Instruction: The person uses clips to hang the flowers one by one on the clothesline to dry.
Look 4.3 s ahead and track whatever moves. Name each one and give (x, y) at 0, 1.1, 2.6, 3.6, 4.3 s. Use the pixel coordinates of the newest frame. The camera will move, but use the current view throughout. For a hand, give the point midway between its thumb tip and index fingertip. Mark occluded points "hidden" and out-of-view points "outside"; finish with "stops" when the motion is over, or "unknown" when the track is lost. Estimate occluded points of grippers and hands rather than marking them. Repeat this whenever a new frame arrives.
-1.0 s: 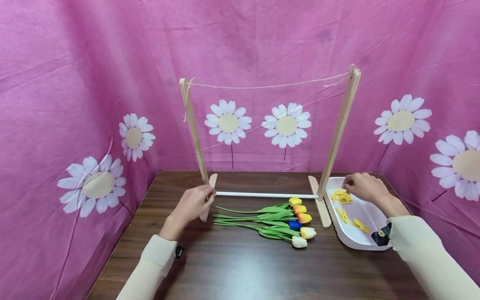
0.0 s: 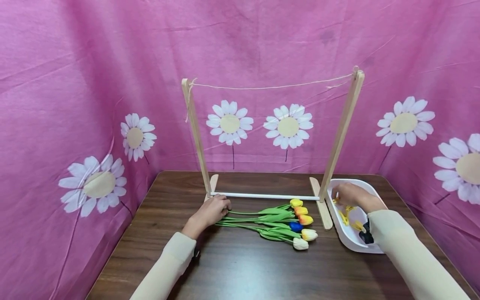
yellow tulip: (267, 212) (267, 206) (251, 160) (230, 133) (224, 126)
yellow clothespin: hidden (339, 187) (336, 145) (250, 112) (220, 80)
left hand: (232, 213) (239, 202) (253, 146) (232, 101) (225, 94)
right hand: (344, 204) (345, 188) (344, 145) (255, 108) (225, 71)

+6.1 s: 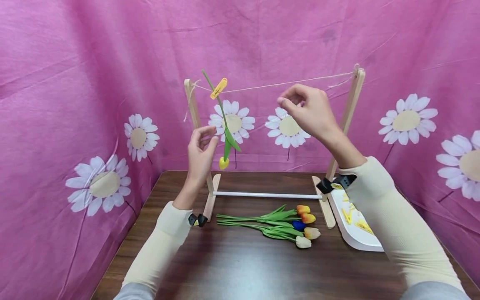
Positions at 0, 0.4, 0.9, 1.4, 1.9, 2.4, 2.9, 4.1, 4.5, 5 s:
orange tulip: (276, 216) (276, 216) (276, 216) (276, 216) (276, 216) (276, 216) (274, 214) (270, 207) (267, 198) (261, 186)
yellow clothespin: hidden hidden hidden hidden hidden hidden (352, 197) (353, 175) (354, 169) (352, 157)
left hand: (219, 132) (224, 162) (231, 189) (238, 210) (241, 222) (239, 222) (240, 218) (244, 205) (246, 188) (249, 173)
right hand: (285, 98) (322, 133) (349, 161) (362, 186) (361, 195) (360, 200) (362, 200) (359, 177) (356, 169) (353, 157)

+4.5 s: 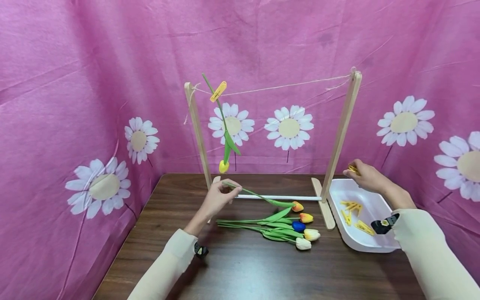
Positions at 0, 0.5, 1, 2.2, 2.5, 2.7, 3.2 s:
orange tulip: (266, 199) (260, 188) (258, 180) (253, 146) (250, 137) (249, 130) (245, 126)
yellow clothespin: (353, 170) (351, 158) (357, 148) (292, 138) (275, 128) (266, 114) (246, 84)
left hand: (246, 189) (249, 174) (255, 169) (259, 127) (256, 113) (256, 106) (251, 102)
right hand: (355, 170) (352, 158) (356, 145) (295, 137) (280, 124) (271, 109) (250, 73)

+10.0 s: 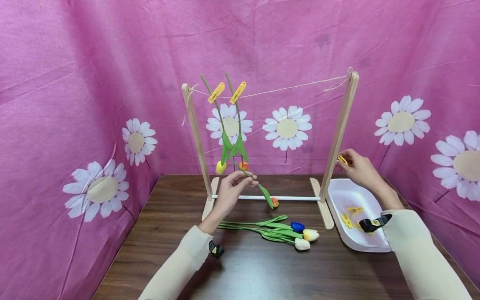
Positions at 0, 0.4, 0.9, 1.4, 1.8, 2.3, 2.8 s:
orange tulip: (261, 187) (258, 181) (261, 168) (264, 148) (262, 136) (258, 129) (257, 128)
yellow clothespin: (343, 160) (350, 146) (355, 134) (318, 137) (291, 126) (269, 100) (260, 85)
left hand: (257, 178) (259, 169) (266, 155) (271, 132) (268, 116) (265, 109) (264, 108)
right hand: (345, 160) (353, 145) (359, 133) (323, 136) (297, 122) (275, 90) (267, 72)

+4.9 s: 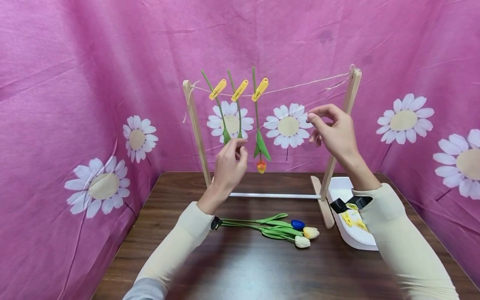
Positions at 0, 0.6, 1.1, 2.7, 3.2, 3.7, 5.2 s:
blue tulip: (267, 221) (267, 221) (267, 221) (266, 219) (266, 215) (268, 210) (253, 191)
yellow clothespin: hidden (356, 208) (356, 208) (352, 207) (351, 197) (352, 189) (341, 173)
left hand: (248, 145) (240, 173) (236, 193) (237, 218) (237, 216) (238, 211) (251, 183)
right hand: (315, 113) (345, 143) (356, 175) (360, 210) (361, 203) (358, 193) (343, 171)

